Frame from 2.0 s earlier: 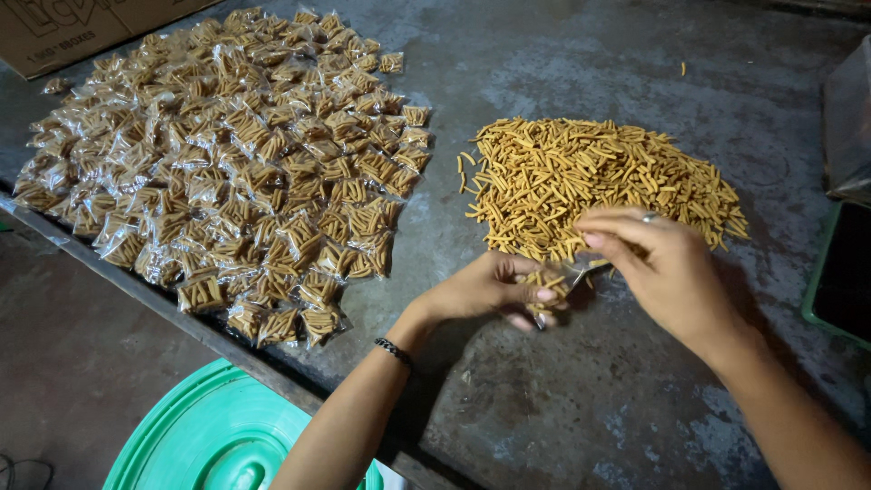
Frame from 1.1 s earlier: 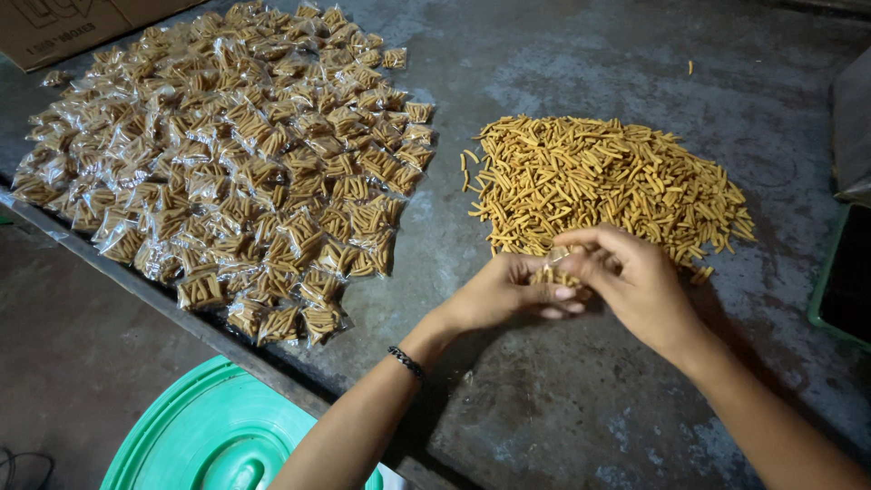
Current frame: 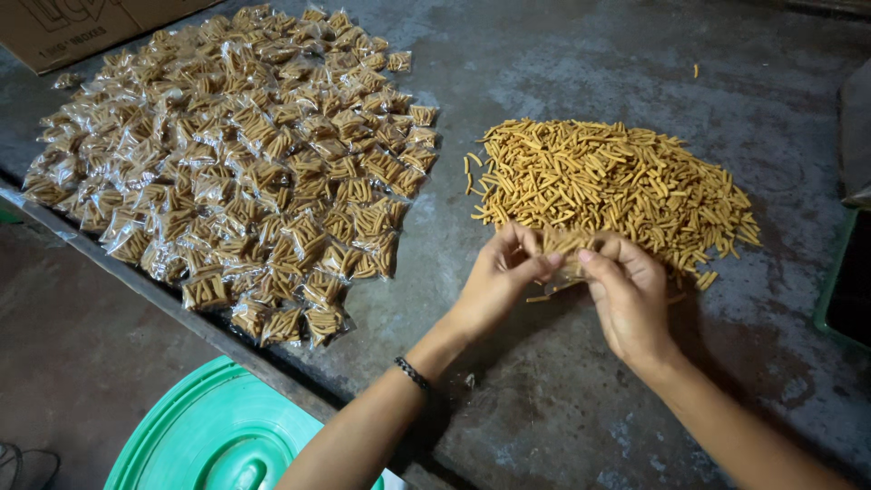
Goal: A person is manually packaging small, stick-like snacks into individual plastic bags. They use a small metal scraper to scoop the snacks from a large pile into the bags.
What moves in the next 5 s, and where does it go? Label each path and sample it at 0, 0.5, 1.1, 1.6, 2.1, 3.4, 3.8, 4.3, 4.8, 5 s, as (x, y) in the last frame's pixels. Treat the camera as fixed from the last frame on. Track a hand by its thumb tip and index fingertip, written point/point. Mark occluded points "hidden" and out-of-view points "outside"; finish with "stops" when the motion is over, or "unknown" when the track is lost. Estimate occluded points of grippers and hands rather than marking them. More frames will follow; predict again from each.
small metal scraper: (565, 283) (565, 283) (565, 283) (574, 270) (538, 334) (582, 204) (577, 206) (582, 202) (552, 228) (551, 230)
small clear snack bag: (568, 250) (463, 213) (206, 75) hidden hidden hidden hidden hidden hidden hidden
small clear snack bag: hidden hidden hidden hidden hidden (516, 242) (517, 242) (519, 241) (522, 255) (523, 269)
left hand: (562, 267)/(542, 268) (440, 219)/(454, 219) (283, 103)/(276, 108) (508, 388)/(489, 358) (478, 400)/(473, 375) (507, 258)/(509, 252) (512, 260)/(510, 252) (509, 254)/(515, 256) (522, 278)/(521, 274) (530, 304)/(535, 286)
right hand: (576, 253)/(591, 280) (540, 297)/(538, 310) (501, 325)/(500, 331) (609, 278)/(597, 276) (560, 337)/(558, 343) (604, 218)/(610, 216) (599, 219)/(606, 217) (604, 215)/(610, 211) (560, 250)/(552, 242) (569, 248)/(557, 249)

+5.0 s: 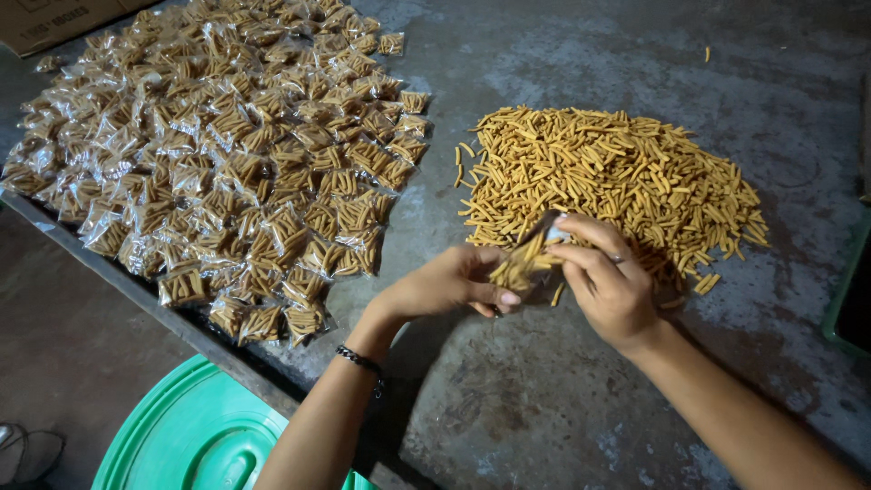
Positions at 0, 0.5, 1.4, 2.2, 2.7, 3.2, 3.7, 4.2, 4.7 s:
small metal scraper: (542, 237) (552, 248) hidden hidden hidden hidden hidden hidden (528, 260)
small clear snack bag: (514, 274) (521, 273) (528, 281) (522, 277) (525, 274) (553, 314) (531, 272) (542, 267) (538, 230)
left hand: (520, 311)/(527, 292) (527, 304)/(535, 294) (536, 298)/(542, 292) (535, 306)/(543, 249) (531, 304)/(539, 249) (462, 226)/(531, 218) (532, 293)/(536, 275) (528, 279)/(534, 262) (524, 262)/(518, 250)
right hand: (563, 254)/(550, 255) (563, 248)/(555, 232) (533, 273)/(528, 254) (534, 272)/(529, 255) (531, 266)/(532, 270) (548, 298)/(548, 297) (546, 262)/(536, 254) (550, 257)/(543, 268) (560, 253)/(569, 262)

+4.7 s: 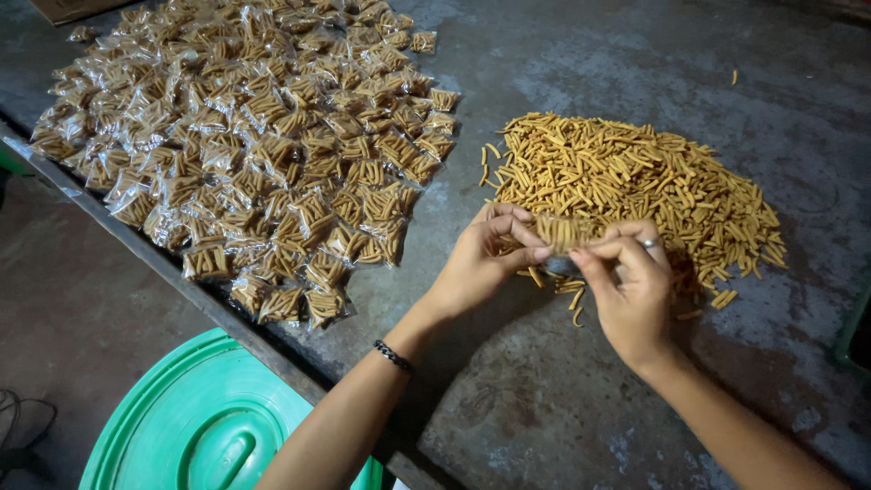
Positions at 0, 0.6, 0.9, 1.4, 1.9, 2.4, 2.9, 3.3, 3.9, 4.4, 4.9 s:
small metal scraper: (558, 264) (558, 264) (558, 264) (558, 264) (578, 251) (588, 246) (567, 249) (604, 206) (565, 238) (602, 213) (576, 235)
small clear snack bag: (565, 233) (555, 264) (485, 200) (249, 12) hidden hidden hidden hidden hidden hidden hidden
small clear snack bag: hidden hidden hidden hidden hidden hidden hidden (513, 239) (538, 269) (550, 284) (564, 277)
left hand: (548, 263)/(542, 251) (557, 277)/(577, 267) (467, 210)/(471, 206) (298, 82)/(298, 84) (494, 376)/(487, 340) (485, 410)/(478, 398) (474, 296)/(486, 252) (508, 252)/(504, 250) (536, 276)/(537, 273) (550, 299)/(552, 297) (556, 317)/(567, 299)
right hand: (585, 256)/(593, 266) (588, 258)/(602, 267) (573, 275)/(570, 291) (543, 309)/(541, 305) (621, 273)/(631, 292) (601, 258)/(611, 265) (583, 260)/(585, 261) (626, 226)/(633, 222) (574, 259)/(568, 258) (628, 227)/(613, 221) (580, 250)/(567, 240)

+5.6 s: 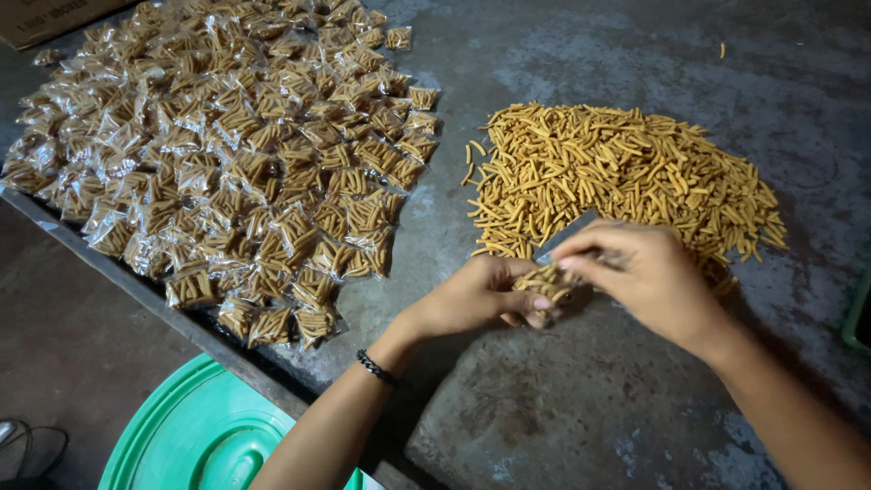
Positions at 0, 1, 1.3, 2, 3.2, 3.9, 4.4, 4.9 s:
small clear snack bag: (546, 287) (545, 293) (548, 299) (550, 290) (566, 289) (555, 238) (547, 268) (155, 19)
left hand: (552, 317)/(552, 311) (554, 323)/(553, 320) (552, 323)/(557, 322) (558, 327)/(553, 317) (549, 305)/(561, 282) (548, 256)/(533, 262) (541, 278)/(544, 266) (227, 15)/(226, 40)
right hand: (564, 273)/(552, 266) (562, 281)/(553, 276) (558, 287)/(548, 281) (563, 276)/(565, 275) (555, 290)/(566, 294) (568, 260)/(583, 272) (564, 263)/(557, 272) (542, 316)/(530, 304)

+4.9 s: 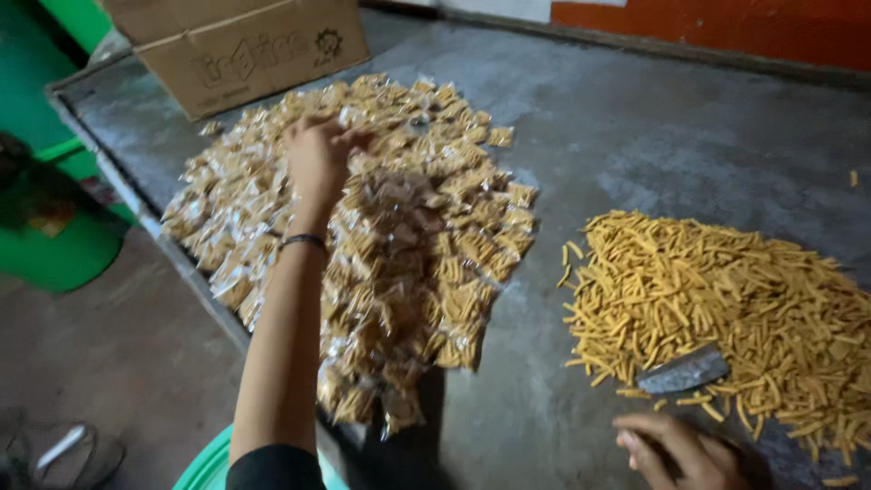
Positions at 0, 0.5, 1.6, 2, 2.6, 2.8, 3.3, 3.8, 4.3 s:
left hand: (379, 128)/(370, 145) (386, 199)/(357, 229) (558, 369)/(559, 366) (558, 361)/(561, 361) (542, 352)/(550, 349) (543, 354)/(554, 357) outside outside outside
right hand: (638, 448)/(625, 430) (654, 437)/(647, 429) outside outside outside outside outside outside outside

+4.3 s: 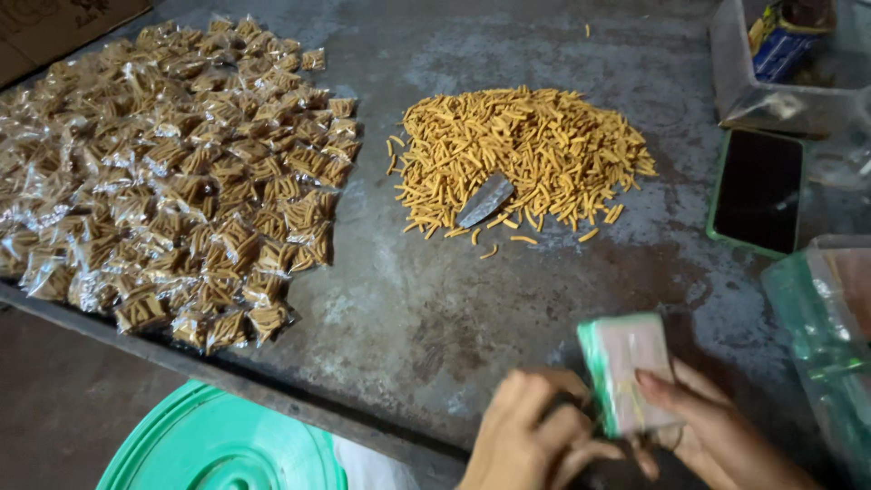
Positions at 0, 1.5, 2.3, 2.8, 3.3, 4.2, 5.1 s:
bundle of empty clear bags: (629, 374) (680, 337) (577, 375) (611, 427) (582, 407) (541, 391) (438, 357)
yellow rubber band: (621, 415) hidden (621, 429) (831, 355) hidden hidden hidden
left hand: (619, 461)/(584, 439) (565, 441)/(554, 454) (598, 447)/(629, 453) (554, 407)/(572, 393) (562, 443)/(554, 416) (517, 411)/(525, 386) (412, 373)/(420, 366)
right hand: (637, 389)/(608, 368) (693, 344)/(681, 320) (623, 448)/(610, 432) (850, 414)/(818, 396) (671, 419)/(670, 359) outside (479, 392)/(500, 400)

